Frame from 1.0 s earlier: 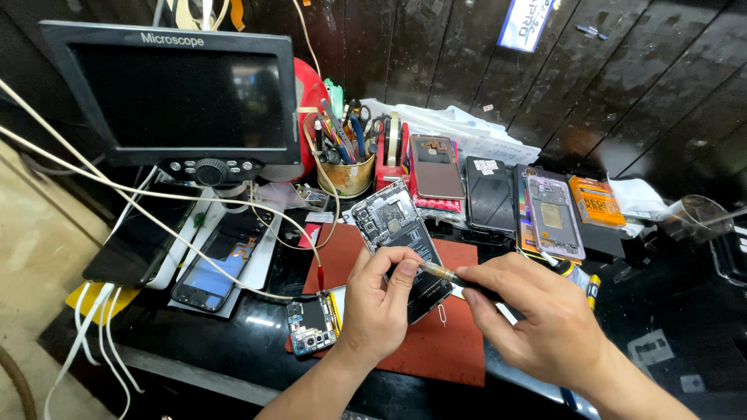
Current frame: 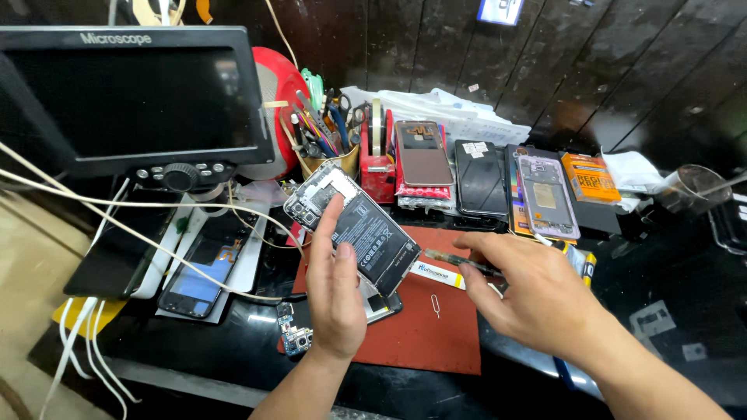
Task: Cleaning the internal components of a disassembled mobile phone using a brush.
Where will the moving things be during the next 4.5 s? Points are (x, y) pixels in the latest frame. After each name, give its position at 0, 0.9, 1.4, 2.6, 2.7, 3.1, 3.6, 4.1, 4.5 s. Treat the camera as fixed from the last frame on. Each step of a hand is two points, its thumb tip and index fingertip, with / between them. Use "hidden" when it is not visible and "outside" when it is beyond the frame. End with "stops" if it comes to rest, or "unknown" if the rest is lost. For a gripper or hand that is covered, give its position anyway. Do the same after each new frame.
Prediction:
opened phone with exposed black battery: (354, 230) (361, 231) (353, 227) (371, 243) (383, 247) (391, 246) stops
small dark-handled brush: (467, 264) (451, 265) (440, 261) (462, 259) (459, 264) (454, 266) (448, 270) stops
left hand: (345, 249)/(338, 202) (352, 255)/(350, 206) (356, 254)/(368, 222) (368, 246)/(379, 232) (382, 251)/(394, 239) (397, 257)/(406, 246) (397, 254)/(404, 251) (389, 249)/(395, 245) (391, 250)/(397, 245)
right hand: (466, 269)/(458, 246) (456, 273)/(441, 243) (448, 269)/(437, 248) (461, 272)/(450, 249) (456, 275)/(450, 253) (460, 269)/(446, 255) (456, 275)/(442, 263) (449, 282)/(441, 260) (445, 284)/(439, 260)

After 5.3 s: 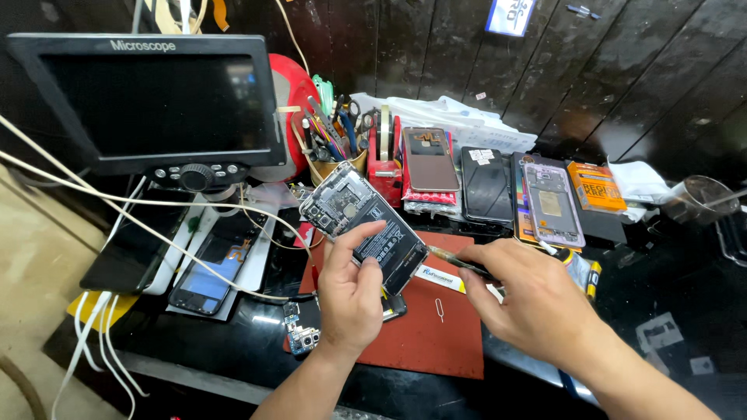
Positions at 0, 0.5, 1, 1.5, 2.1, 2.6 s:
opened phone with exposed black battery: (364, 230) (366, 229) (378, 230) (377, 226) (353, 234) (393, 284)
small dark-handled brush: (472, 266) (471, 266) (454, 264) (446, 265) (451, 255) hidden
left hand: (371, 259)/(381, 227) (373, 263)/(387, 232) (382, 267)/(401, 239) (379, 261)/(398, 236) (356, 260)/(314, 203) (365, 316)/(320, 240)
right hand: (465, 273)/(460, 257) (463, 271)/(458, 255) (456, 272)/(445, 242) (448, 276)/(437, 250) (456, 259)/(448, 233) (420, 285)/(405, 261)

